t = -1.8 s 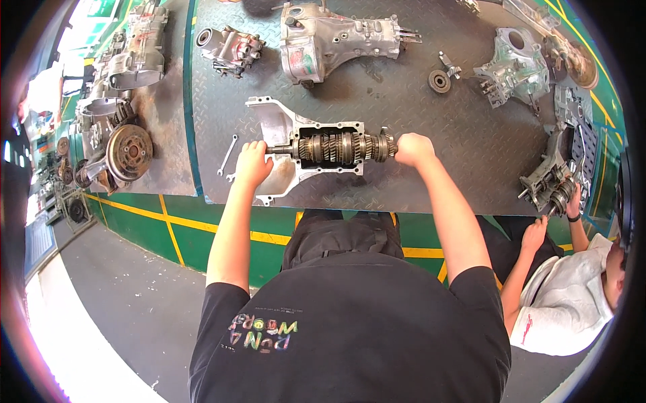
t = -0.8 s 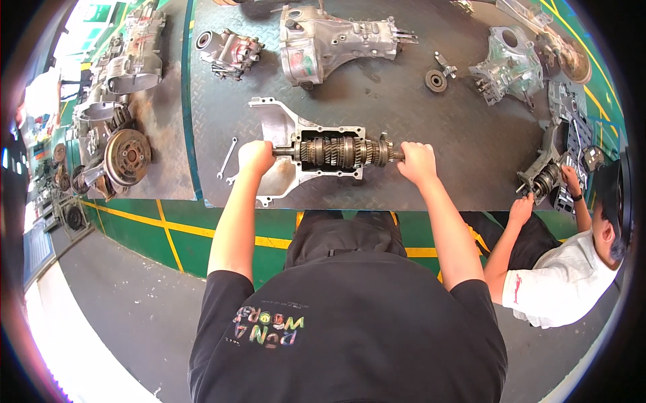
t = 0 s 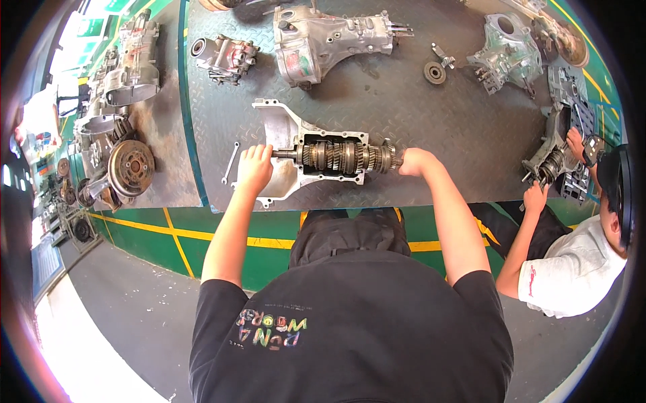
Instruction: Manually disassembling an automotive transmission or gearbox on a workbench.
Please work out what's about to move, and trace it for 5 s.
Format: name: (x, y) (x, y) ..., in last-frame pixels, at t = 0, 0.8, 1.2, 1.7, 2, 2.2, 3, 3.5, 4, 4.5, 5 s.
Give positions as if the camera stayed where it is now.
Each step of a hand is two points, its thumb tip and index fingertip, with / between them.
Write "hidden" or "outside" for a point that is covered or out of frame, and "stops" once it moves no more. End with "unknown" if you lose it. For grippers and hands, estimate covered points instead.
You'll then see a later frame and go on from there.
open gearbox half-casing with gear shafts: (324, 155) (322, 161) (320, 160) (320, 160) (320, 166) (320, 165) (317, 170) (317, 168) (318, 167) (324, 163) (317, 160)
left hand: (268, 160)/(270, 150) (266, 158)/(263, 157) (266, 159)/(264, 155) (267, 150)/(267, 147) (265, 164)/(264, 159) (267, 160)/(267, 153) (267, 161)/(263, 155) (269, 161)/(270, 144) (272, 159)/(273, 143) (278, 158)/(278, 140) (272, 159)/(260, 138)
right hand: (405, 171)/(406, 167) (403, 181)/(404, 179) (402, 183)/(403, 181) (401, 184)/(402, 180) (396, 193)/(398, 187) (396, 192)/(398, 187) (387, 201)/(390, 196) (385, 205)/(389, 203) (387, 198)/(391, 195) (398, 198)/(406, 190) (407, 188)/(402, 196)

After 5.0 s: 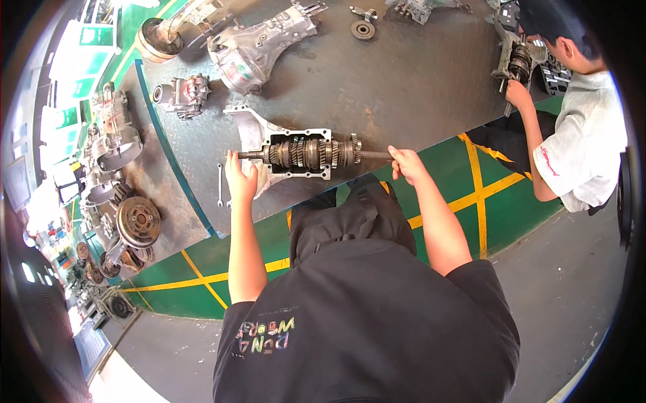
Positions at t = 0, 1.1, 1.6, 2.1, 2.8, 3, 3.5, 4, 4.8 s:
open gearbox half-casing with gear shafts: (292, 153) (292, 154) (293, 154) (296, 153) (298, 144) (297, 144) (294, 136) (293, 135) (290, 132)
left hand: (252, 168)/(235, 152) (248, 166)/(236, 152) (234, 155)/(226, 152) (235, 149)/(240, 149) (240, 151)/(245, 154) (239, 154)/(243, 155) (236, 159)/(239, 152) (242, 151)/(244, 156) (241, 157)/(243, 155)
right hand: (389, 150)/(389, 160) (394, 151)/(391, 158) (392, 151)/(388, 152) (398, 152)/(394, 154) (401, 153)/(398, 155) (402, 155)/(399, 157) (410, 160)/(407, 161) (403, 163)/(401, 166) (385, 132)/(387, 127)

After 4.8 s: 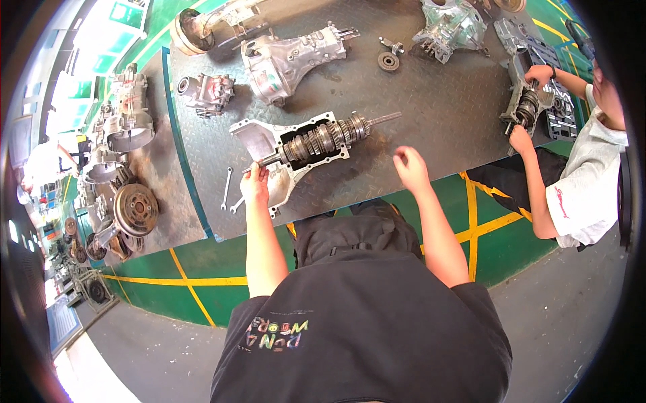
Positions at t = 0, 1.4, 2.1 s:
left hand: (254, 163)/(255, 161) (257, 167)/(261, 166) (276, 181)/(279, 180)
right hand: (397, 158)/(399, 153) (400, 139)/(402, 154) (402, 141)/(401, 159)

